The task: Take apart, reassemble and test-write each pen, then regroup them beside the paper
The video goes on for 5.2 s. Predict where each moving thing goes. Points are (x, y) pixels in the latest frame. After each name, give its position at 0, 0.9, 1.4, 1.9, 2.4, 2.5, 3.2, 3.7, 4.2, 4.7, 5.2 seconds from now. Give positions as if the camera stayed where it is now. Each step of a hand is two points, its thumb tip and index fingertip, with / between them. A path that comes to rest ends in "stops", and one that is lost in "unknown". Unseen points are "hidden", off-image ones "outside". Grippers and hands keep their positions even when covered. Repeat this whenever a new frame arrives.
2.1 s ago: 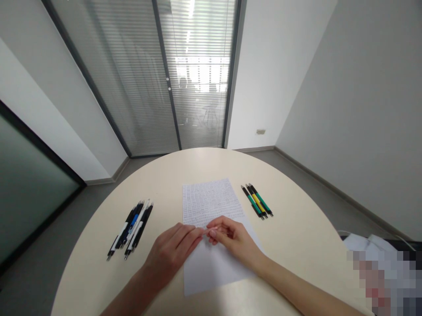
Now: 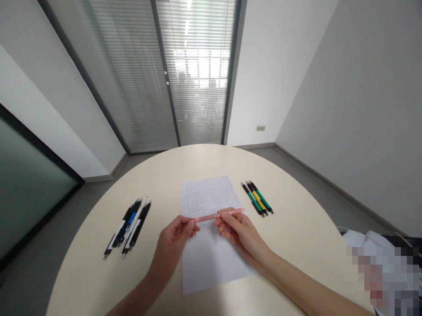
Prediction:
pink pen barrel: (220, 215) (218, 220) (220, 218) (220, 223) (221, 222) (221, 219) (222, 228) (224, 218) (223, 219) stops
left hand: (195, 222)/(195, 227) (191, 225)/(189, 241) (191, 223)/(192, 236) (188, 225)/(188, 241) (189, 220)/(185, 240) (189, 223)/(191, 235) (186, 230)/(186, 247) (193, 225)/(196, 225) (194, 225)/(196, 229) (194, 223)/(194, 227) (190, 223)/(194, 227)
right hand: (222, 212)/(219, 218) (217, 219)/(216, 224) (218, 217)/(217, 223) (217, 222)/(217, 229) (216, 224)/(215, 227) (218, 219)/(218, 225) (217, 229)/(218, 234) (221, 216)/(222, 223) stops

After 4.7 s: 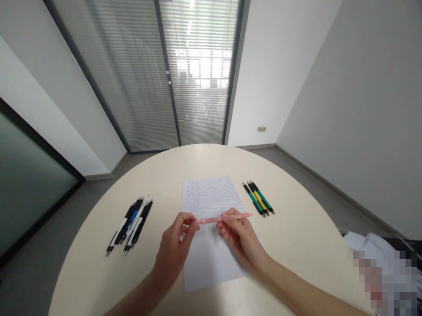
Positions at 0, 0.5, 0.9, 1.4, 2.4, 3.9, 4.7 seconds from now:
pink pen barrel: (226, 218) (224, 220) (225, 219) (224, 220) (231, 212) (232, 219) (247, 214)
small metal pen spring: hidden hidden hidden hidden (208, 210) (201, 225) (205, 232)
thin ink refill: hidden hidden hidden hidden (206, 210) (205, 223) (221, 212)
left hand: (196, 221)/(196, 225) (192, 221)/(196, 226) (195, 223)/(197, 225) (193, 220)/(193, 230) (196, 229)/(201, 231) (196, 226)/(197, 229) (205, 236)/(203, 245)
right hand: (223, 215)/(224, 221) (222, 216)/(224, 222) (222, 215)/(224, 222) (222, 216)/(224, 222) (228, 209)/(230, 212) (229, 217)/(229, 212) (234, 211)/(238, 207)

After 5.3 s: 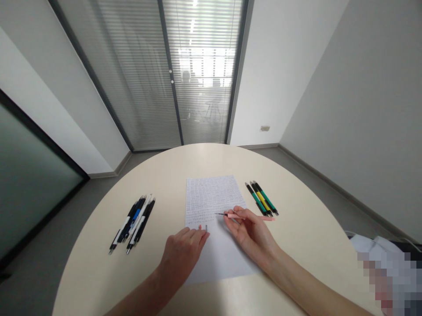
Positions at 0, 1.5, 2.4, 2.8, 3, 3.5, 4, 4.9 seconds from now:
pink pen barrel: (249, 217) (239, 225) (254, 207) (227, 240) stops
thin ink refill: (221, 214) (204, 234) (213, 242) stops
left hand: (204, 232)/(203, 237) (209, 234)/(209, 231) (212, 245)/(207, 253) (210, 241)/(208, 253) (211, 241)/(207, 252) (214, 288)/(203, 307) unknown
right hand: (234, 213)/(238, 209) (225, 225)/(229, 222) (245, 202)/(252, 206) (224, 238)/(215, 229) (222, 245)/(219, 233) (229, 302)/(231, 306) outside (226, 226)/(235, 239)

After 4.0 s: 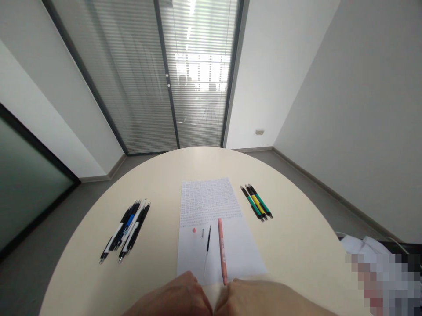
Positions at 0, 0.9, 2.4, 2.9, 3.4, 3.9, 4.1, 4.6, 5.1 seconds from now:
pink pen barrel: (222, 250) (224, 247) (225, 248) (218, 272) (219, 275) (225, 252) (227, 248) (231, 248) (226, 257)
thin ink refill: (208, 248) (208, 248) (199, 231) (187, 232) (202, 246) (221, 225) (228, 221) (224, 224) (220, 227)
right hand: outside (221, 231)/(231, 243) (226, 245)/(231, 257) (215, 264)/(221, 276) (216, 263)/(222, 275) (224, 248)/(229, 262) (227, 244)/(231, 258) (232, 246)/(231, 260) (225, 250)/(231, 264)

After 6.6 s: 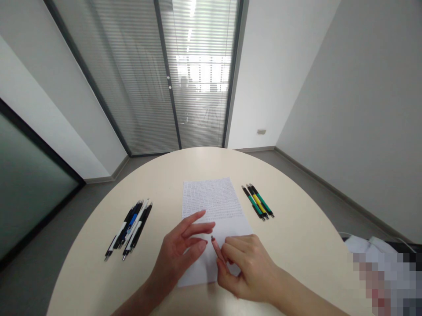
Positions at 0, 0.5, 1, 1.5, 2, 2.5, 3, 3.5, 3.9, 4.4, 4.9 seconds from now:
pink pen barrel: (224, 265) (229, 257) (228, 267) (228, 267) (224, 238) (224, 238) (222, 234) (222, 231) (220, 226) (220, 225) (222, 221)
pink pen tip cone: hidden (195, 228) (202, 225) (204, 230) (200, 229) (199, 228) (197, 226) (195, 223) (192, 221) (191, 219) (195, 223)
small metal pen spring: (212, 237) (222, 226) (208, 231) hidden hidden hidden hidden hidden hidden hidden hidden
left hand: (204, 239)/(205, 216) (196, 230)/(200, 227) (203, 226)/(204, 221) (207, 232)/(206, 227) (203, 228)/(202, 229) (203, 229)/(201, 229) (200, 228)/(199, 224) (198, 225)/(197, 221) (196, 223)/(194, 218) (191, 221)/(189, 215) (196, 226)/(194, 221)
right hand: (224, 260)/(228, 271) (229, 249)/(236, 262) (221, 257)/(226, 264) (221, 257)/(225, 266) (222, 239)/(225, 243) (216, 241)/(223, 240) (219, 234)/(221, 242) (221, 235)/(225, 230) (223, 231)/(229, 227) (226, 228)/(229, 230) (241, 212)/(225, 210)

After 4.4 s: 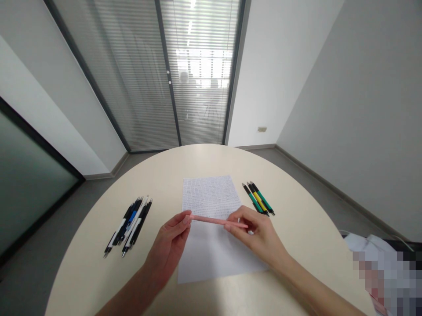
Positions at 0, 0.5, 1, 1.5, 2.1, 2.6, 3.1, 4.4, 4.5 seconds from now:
pink pen barrel: (220, 222) (223, 218) (239, 204) (239, 208) (233, 197) (234, 209) (228, 208) (243, 212) (240, 224)
pink pen tip cone: (191, 216) (195, 221) (214, 206) (215, 212) (209, 192) hidden hidden (215, 220) (213, 220)
left hand: (191, 218)/(189, 213) (196, 223)/(194, 219) (208, 247)/(212, 249) (207, 255)/(215, 260) (207, 256)/(216, 259) (212, 261)/(218, 258) (212, 262)/(218, 259) (209, 247)/(208, 236) (208, 244)/(205, 231)
right hand: (226, 225)/(229, 227) (242, 210)/(225, 207) (268, 194)/(251, 205) (261, 194)/(255, 207) (226, 196)/(226, 198) (209, 207)/(213, 212) (208, 209)/(217, 217) (212, 208)/(221, 220) (207, 221)/(218, 229)

